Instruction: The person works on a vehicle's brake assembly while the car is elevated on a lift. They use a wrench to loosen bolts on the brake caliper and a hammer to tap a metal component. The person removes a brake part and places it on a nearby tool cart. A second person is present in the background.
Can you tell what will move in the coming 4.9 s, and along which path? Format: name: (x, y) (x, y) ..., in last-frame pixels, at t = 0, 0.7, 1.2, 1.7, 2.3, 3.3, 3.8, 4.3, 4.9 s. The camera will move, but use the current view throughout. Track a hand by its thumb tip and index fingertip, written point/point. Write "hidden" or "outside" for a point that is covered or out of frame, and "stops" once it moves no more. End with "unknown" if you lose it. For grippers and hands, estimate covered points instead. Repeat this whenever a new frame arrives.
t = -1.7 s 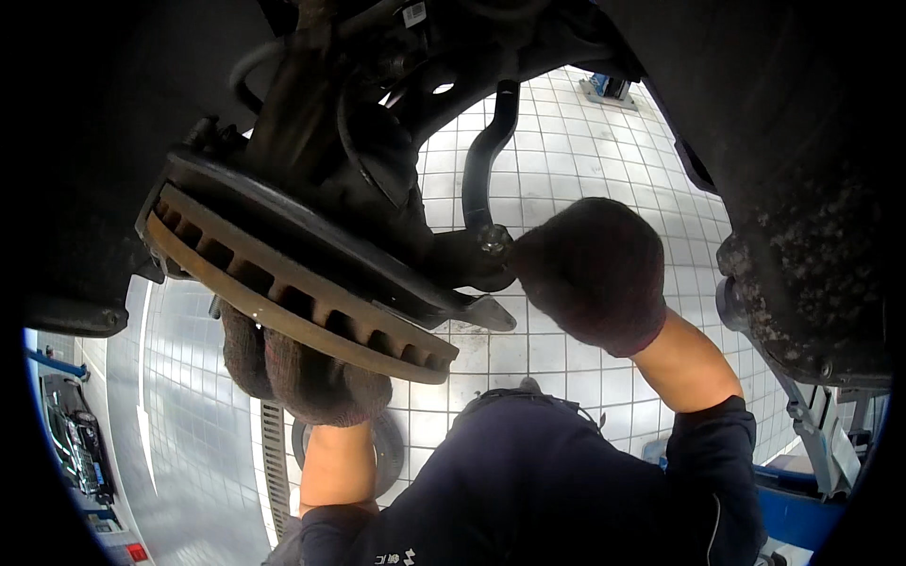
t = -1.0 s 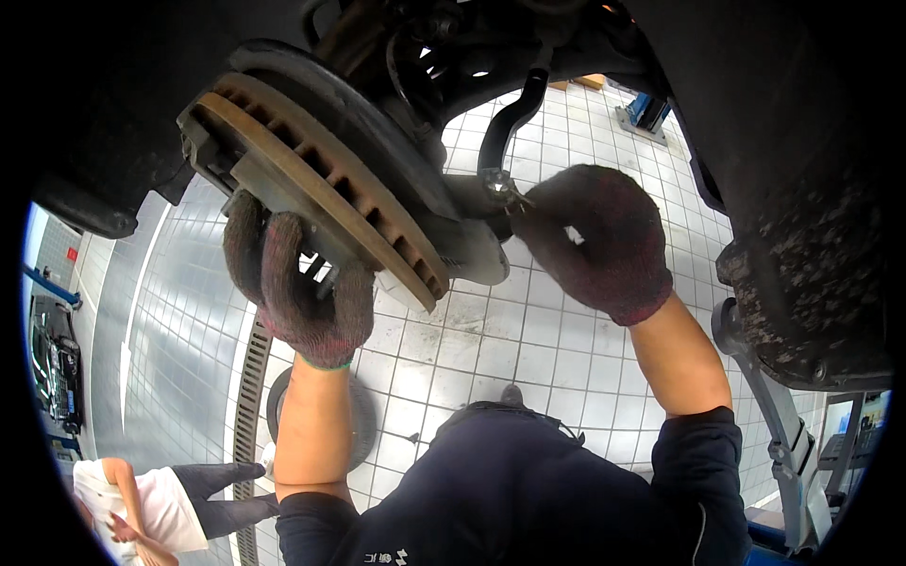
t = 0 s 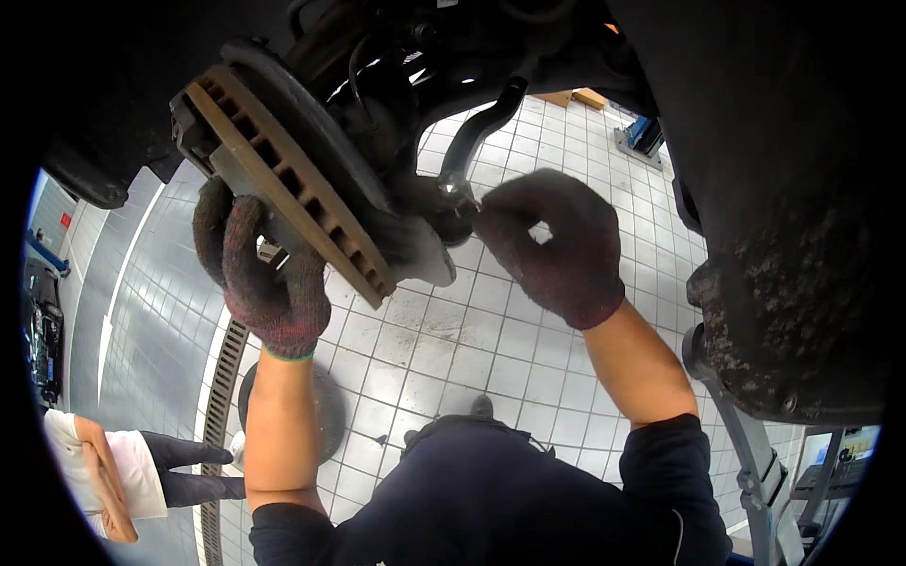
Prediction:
thin metal cotter pin: (471, 204) (471, 213) (476, 237) (486, 243) hidden hidden outside hidden hidden
left hand: (305, 236)/(247, 194) (306, 249)/(243, 209) (308, 256)/(248, 220) (308, 267)/(243, 229) (318, 287)/(261, 235) (440, 565)/(436, 564) outside outside outside
right hand: (479, 224)/(491, 216) (482, 237)/(471, 216) (487, 254)/(478, 239) (487, 275)/(480, 252) (513, 232)/(523, 203) (455, 324)/(465, 323) outside outside outside

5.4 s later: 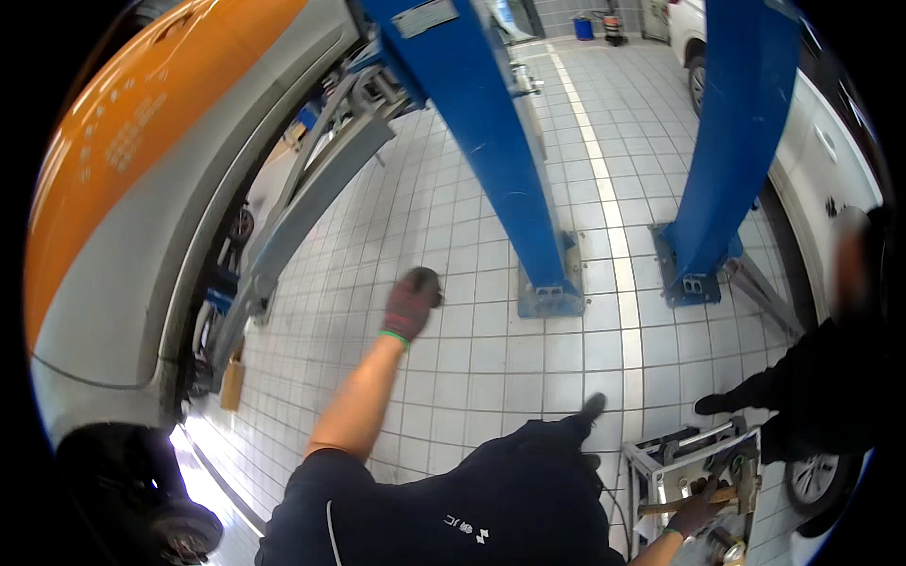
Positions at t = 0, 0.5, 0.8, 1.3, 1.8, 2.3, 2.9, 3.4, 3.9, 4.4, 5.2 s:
wooden-handled hammer: (712, 498) (567, 305) (326, 221) (274, 209) (274, 214) (276, 212) (268, 205) (271, 220) (258, 222) (272, 213) (256, 210)
left hand: (439, 278)/(439, 277) (240, 280)/(237, 270) (257, 255)/(256, 246) (259, 255)/(254, 242) (257, 256)/(253, 245) (261, 259)/(263, 255) stops
right hand: (710, 479)/(722, 485) (544, 320)/(556, 297) (308, 240)/(324, 221) (265, 228)/(274, 208) (266, 233)/(273, 208) (269, 230)/(275, 208) (274, 224)/(262, 215) (268, 233)/(265, 217) (243, 237)/(258, 218) (260, 230)/(269, 208) (235, 233)/(253, 210)

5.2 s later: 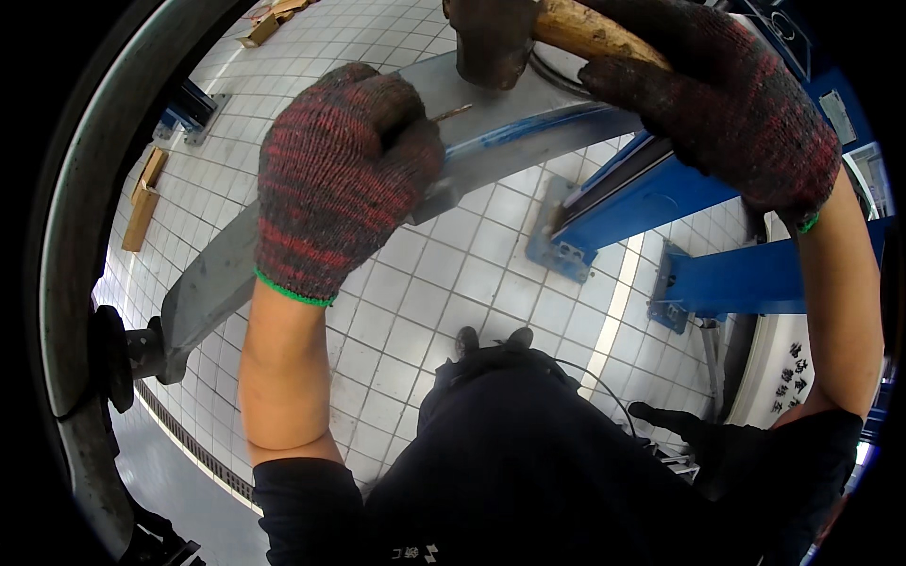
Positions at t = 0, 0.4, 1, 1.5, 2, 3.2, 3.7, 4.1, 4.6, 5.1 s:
thin metal cotter pin: (452, 113) (453, 112) (428, 118) (437, 118) (428, 122) (440, 119) (539, 277) (567, 332) (628, 479) (654, 466)
wooden-handled hammer: (578, 28) (576, 49) (533, 52) (561, 35) (537, 55) (543, 43) (677, 345) (610, 491) (615, 524) (640, 494)
left hand: (419, 138)/(412, 129) (431, 135)/(421, 123) (415, 137)/(404, 123) (405, 150)/(402, 131) (412, 132)/(403, 115) (431, 136)/(420, 124) (418, 184)/(421, 175) (558, 332)/(551, 330) (626, 481)/(625, 478) (655, 467)/(655, 463)
right hand: (571, 62)/(584, 27) (591, 107)/(590, 46) (548, 108)/(560, 51) (561, 99)/(568, 32) (547, 89)/(569, 66) (561, 108)/(577, 58) (654, 352)/(663, 329) (599, 489)/(608, 488) (602, 529)/(611, 522) (632, 497)/(630, 494)

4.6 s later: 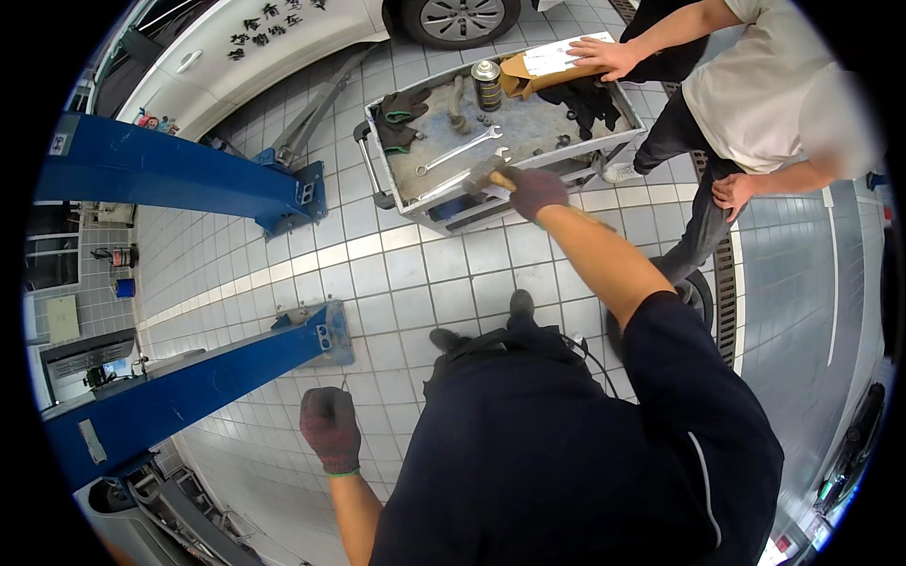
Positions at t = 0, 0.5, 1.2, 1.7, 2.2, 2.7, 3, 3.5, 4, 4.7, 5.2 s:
thin metal cotter pin: (344, 382) (334, 311) (584, 121) (721, 292) (720, 336) (716, 373) (710, 377) (713, 367) (722, 353) stops
wooden-handled hammer: (501, 180) (453, 158) (453, 166) stops
left hand: (341, 396)/(339, 399) (330, 321)/(327, 323) (566, 119)/(569, 136) (717, 280)/(715, 277) (714, 344)/(710, 340) (719, 366)/(716, 366) (720, 372)/(715, 369) (719, 360)/(709, 359) (722, 346)/(711, 345) (725, 343)/(715, 345) (727, 339)/(716, 341)
right hand: (520, 189)/(507, 175) (462, 163)/(465, 161) (579, 132)/(574, 126) (734, 299)/(728, 293) (710, 356)/(712, 355) (713, 384)/(705, 385) (708, 385)/(699, 388) (706, 370)/(709, 376) (717, 356)/(721, 363) stops

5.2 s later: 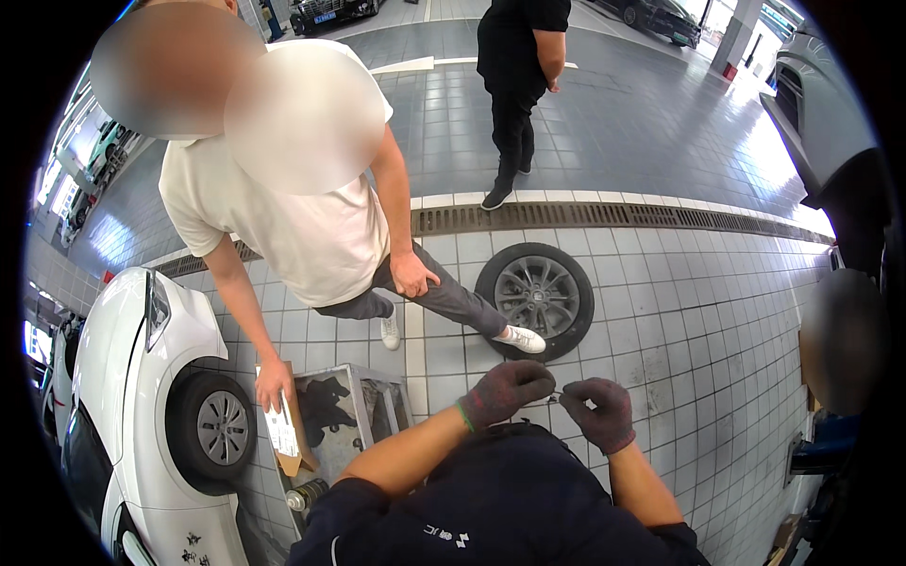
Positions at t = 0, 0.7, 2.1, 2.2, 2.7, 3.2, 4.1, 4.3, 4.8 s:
thin metal cotter pin: (559, 393) (559, 398) hidden hidden hidden hidden (853, 389) stops
left hand: (549, 386)/(551, 384) (553, 397)/(554, 396) (589, 406)/(587, 401) (608, 411)/(601, 405) (681, 438)/(673, 432) (705, 386)/(702, 385) (761, 387)/(757, 384) (761, 395)/(756, 392) (751, 395)/(749, 392)
right hand: (564, 399)/(570, 393) (563, 406)/(569, 401) (619, 418)/(626, 414) (639, 422)/(646, 419) (729, 429)/(735, 428) (845, 409)/(849, 413) (850, 395)/(853, 394) stops

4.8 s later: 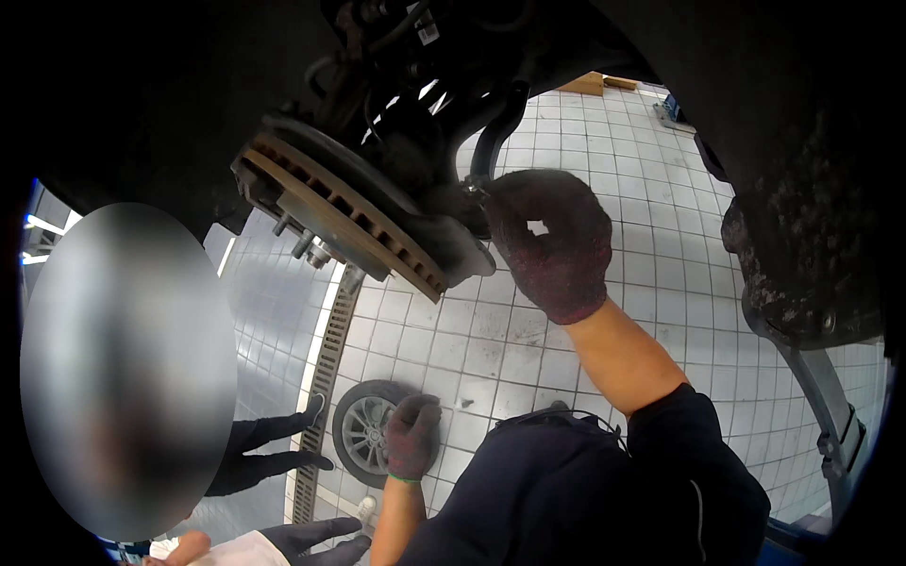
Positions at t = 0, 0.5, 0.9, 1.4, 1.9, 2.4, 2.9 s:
thin metal cotter pin: (480, 192) (495, 200) (511, 201) (501, 203) (504, 209) hidden hidden
left hand: (431, 410)/(434, 402) (355, 336)/(331, 315) (336, 214)/(296, 150) (343, 230)/(298, 154) (341, 252)/(292, 166) (316, 227)/(274, 177) (474, 433)/(448, 423)
right hand: (495, 210)/(501, 206) (525, 215)/(519, 206) (540, 229)/(519, 213) (519, 225)/(511, 212) (521, 223)/(512, 221) (495, 225)/(491, 222) (558, 178)/(550, 169)

